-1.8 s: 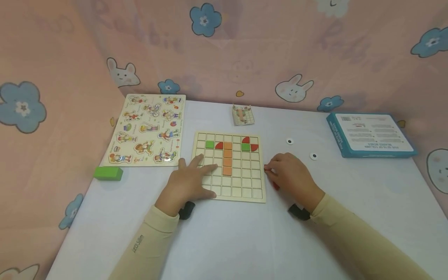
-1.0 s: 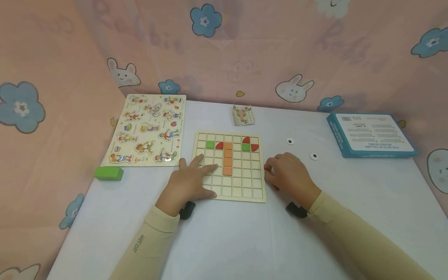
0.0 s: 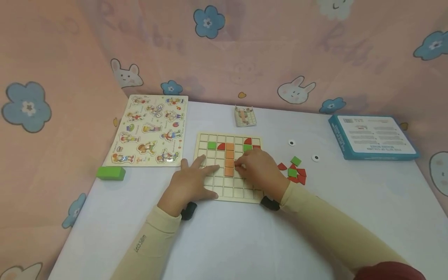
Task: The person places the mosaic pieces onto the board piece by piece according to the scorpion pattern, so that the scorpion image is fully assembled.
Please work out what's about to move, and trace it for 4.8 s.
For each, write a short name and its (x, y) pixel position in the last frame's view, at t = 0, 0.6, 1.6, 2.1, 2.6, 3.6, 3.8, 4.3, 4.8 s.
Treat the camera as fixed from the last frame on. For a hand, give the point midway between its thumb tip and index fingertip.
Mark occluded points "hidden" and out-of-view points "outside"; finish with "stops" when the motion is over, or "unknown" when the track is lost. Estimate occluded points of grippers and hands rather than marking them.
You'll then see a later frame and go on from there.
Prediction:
red quarter-circle tile: (282, 166) (282, 166) (282, 166) (278, 167) (251, 156) (219, 161) stops
right hand: (242, 168) (246, 166) (286, 170) (284, 170) (254, 162) (227, 166) (228, 165) (270, 156) (309, 175)

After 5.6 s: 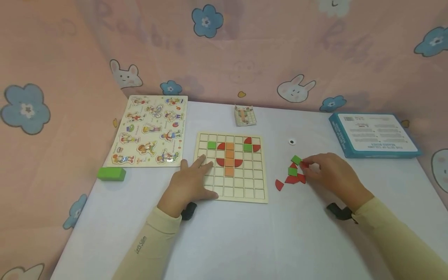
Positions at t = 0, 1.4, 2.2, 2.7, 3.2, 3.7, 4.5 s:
red quarter-circle tile: (305, 164) (204, 144) stops
green square tile: (296, 159) (296, 159) (296, 159) (296, 159) (297, 158) (289, 153) (238, 155)
right hand: (307, 169) (210, 145) (213, 148) (259, 143) (305, 165) (293, 159) (249, 160)

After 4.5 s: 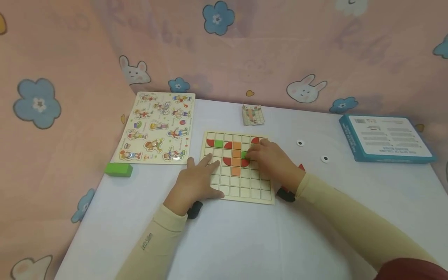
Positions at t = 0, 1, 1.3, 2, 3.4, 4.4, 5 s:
green square tile: hidden hidden (300, 173) (281, 163) (227, 153) stops
round white eye piece: (300, 142) (300, 142) (300, 142) (300, 142) (300, 142) (301, 143) (256, 136)
right hand: (256, 160) (288, 157) (308, 176) (288, 168) (241, 158) (306, 147) (263, 140)

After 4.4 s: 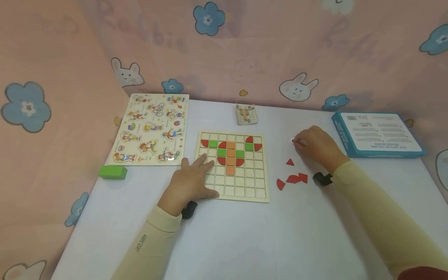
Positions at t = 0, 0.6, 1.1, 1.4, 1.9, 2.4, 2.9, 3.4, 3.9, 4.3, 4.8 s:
round white eye piece: (294, 141) (250, 135) (239, 138) stops
round white eye piece: (318, 156) (318, 156) (318, 156) (318, 156) (318, 156) (318, 156) (317, 155) (294, 142) (232, 132) (223, 136) (223, 136)
right hand: (300, 145) (257, 139) (246, 142) (248, 141) (256, 135) (321, 151) (322, 159) (298, 145) (239, 135) (228, 138) (240, 137)

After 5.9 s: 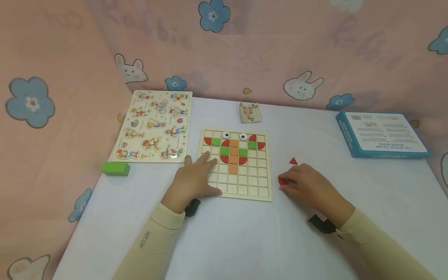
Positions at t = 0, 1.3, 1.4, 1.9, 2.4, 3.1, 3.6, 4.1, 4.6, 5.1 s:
red quarter-circle tile: (282, 180) (269, 161) (265, 157) (241, 143) (241, 142) (245, 140) (242, 144) stops
right hand: (286, 185) (272, 164) (267, 160) (246, 147) (246, 144) (249, 142) (248, 145) (256, 144) (259, 148) (300, 161)

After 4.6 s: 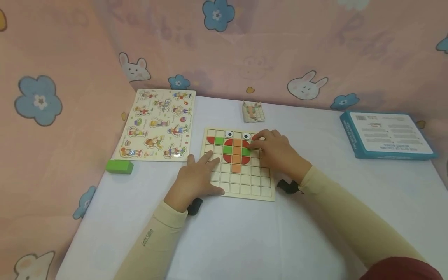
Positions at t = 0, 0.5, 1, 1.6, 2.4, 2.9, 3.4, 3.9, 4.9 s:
red triangle tile: hidden (296, 161) (292, 163) (246, 181) stops
small red tile: hidden (297, 179) (297, 179) (297, 179) (293, 177) (285, 177) (284, 177) (284, 175) (244, 188)
right hand: (262, 148) (304, 162) (298, 166) (251, 183) (295, 181) (294, 180) (291, 180) (287, 179) (252, 190)

